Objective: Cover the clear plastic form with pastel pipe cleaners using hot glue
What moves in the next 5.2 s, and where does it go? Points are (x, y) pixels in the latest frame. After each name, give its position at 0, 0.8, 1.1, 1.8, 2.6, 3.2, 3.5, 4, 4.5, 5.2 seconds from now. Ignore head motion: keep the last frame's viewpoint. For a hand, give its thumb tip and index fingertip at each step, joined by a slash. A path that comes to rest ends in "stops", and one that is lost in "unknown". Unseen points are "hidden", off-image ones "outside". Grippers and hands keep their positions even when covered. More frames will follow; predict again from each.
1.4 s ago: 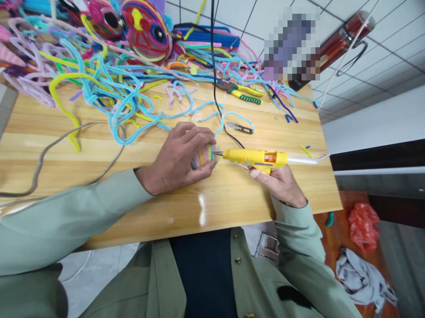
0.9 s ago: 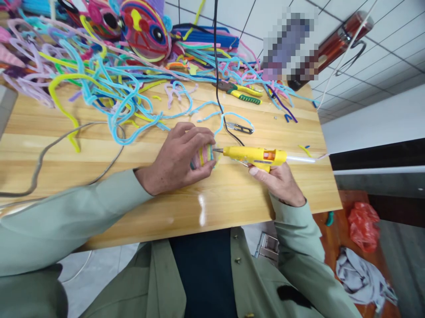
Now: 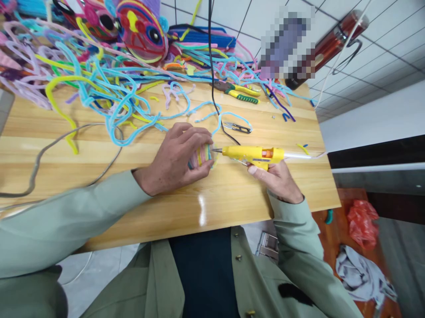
yellow hot glue gun: (256, 155) (291, 130) (292, 132) (285, 133) (274, 135) stops
left hand: (210, 159)/(214, 147) (209, 160)/(214, 146) (209, 160)/(216, 147) (207, 158)/(214, 149) (208, 160)/(216, 149) (207, 158)/(210, 139) (205, 155)/(209, 140) (206, 159)/(209, 140) (205, 161)/(210, 137) (210, 142)/(209, 134)
right hand: (245, 169)/(239, 166) (286, 141)/(273, 144) (298, 128)/(291, 133) unknown

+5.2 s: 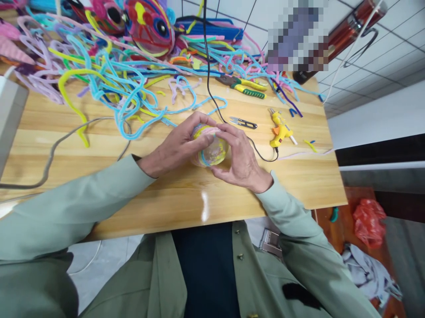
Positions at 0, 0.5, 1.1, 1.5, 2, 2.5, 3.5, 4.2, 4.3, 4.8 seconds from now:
left hand: (217, 135)/(216, 128) (212, 135)/(213, 126) (213, 135)/(213, 127) (214, 138)/(213, 129) (212, 136)/(213, 129) (213, 140)/(214, 128) (219, 142)/(215, 127) (215, 136)/(216, 131) (216, 137)/(216, 131) (224, 145)/(215, 131)
right hand: (206, 168)/(208, 137) (209, 168)/(215, 132) (210, 166)/(217, 136) (230, 146)/(219, 140) (222, 152)/(216, 140) (212, 161)/(216, 139) (232, 147)/(220, 146) stops

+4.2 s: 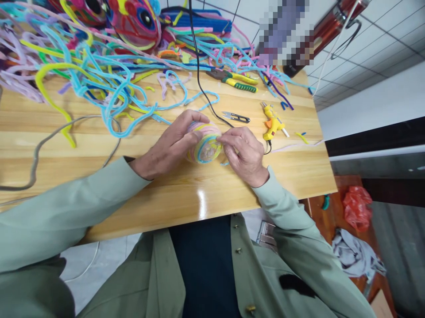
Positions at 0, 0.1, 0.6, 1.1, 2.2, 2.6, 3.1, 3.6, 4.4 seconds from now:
left hand: (208, 130)/(209, 126) (209, 130)/(209, 126) (217, 139)/(208, 126) (210, 138)/(208, 125) (207, 131)/(200, 120) (205, 127)/(197, 117) (203, 122)/(198, 119) (205, 154)/(211, 125) (204, 148)/(208, 126)
right hand: (227, 141)/(214, 140) (227, 140)/(214, 140) (226, 140)/(215, 140) (225, 142)/(213, 140) (217, 147)/(210, 134) (199, 163)/(208, 126) (201, 159)/(209, 126) (202, 156)/(209, 123) (201, 154)/(208, 121)

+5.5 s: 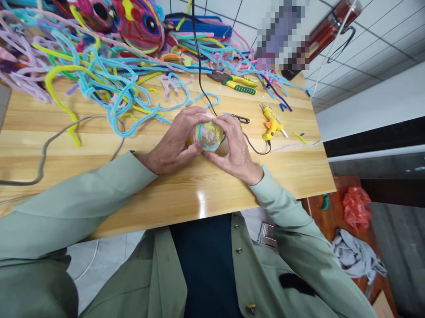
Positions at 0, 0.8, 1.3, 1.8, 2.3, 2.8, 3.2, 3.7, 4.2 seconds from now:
yellow hot glue gun: (272, 125) (272, 124) (280, 114) (278, 129) (249, 142) (248, 141) (248, 139) (249, 149) (249, 146)
right hand: (203, 153)/(209, 120) (273, 126)/(272, 142) (279, 117)/(285, 125) (268, 147)/(263, 141) (243, 157)/(245, 162) (240, 155)/(243, 160) (243, 153)/(238, 156) (239, 163)/(238, 159) (242, 159)/(241, 160)

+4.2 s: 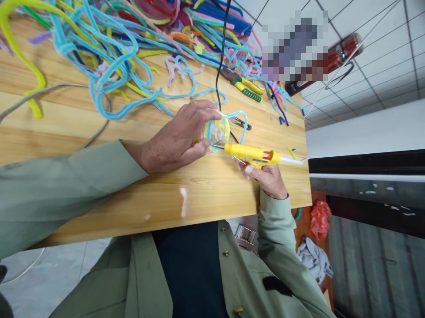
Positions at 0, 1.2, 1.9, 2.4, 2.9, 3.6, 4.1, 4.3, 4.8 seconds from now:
right hand: (244, 168)/(239, 167) (241, 168)/(240, 165) (241, 171)/(238, 166) (239, 171)/(239, 170) (239, 169)/(247, 172) stops

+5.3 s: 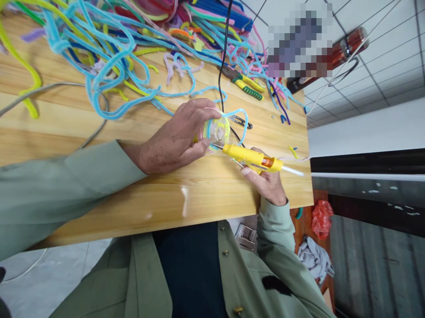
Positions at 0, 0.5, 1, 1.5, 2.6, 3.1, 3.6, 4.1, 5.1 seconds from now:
yellow hot glue gun: (255, 159) (256, 159) (255, 158) (283, 140) (272, 128) stops
left hand: (209, 142)/(225, 118) (208, 141)/(226, 119) (208, 141)/(224, 118) (207, 142)/(225, 118) (211, 147)/(224, 119) (211, 142)/(232, 113) (212, 144)/(228, 115) (213, 141)/(231, 113) (212, 144)/(225, 112)
right hand: (238, 169)/(243, 170) (240, 169)/(239, 167) (239, 169)/(238, 165) (279, 152)/(267, 146) (228, 153)/(243, 115) (212, 153)/(230, 112) (213, 150)/(223, 120) stops

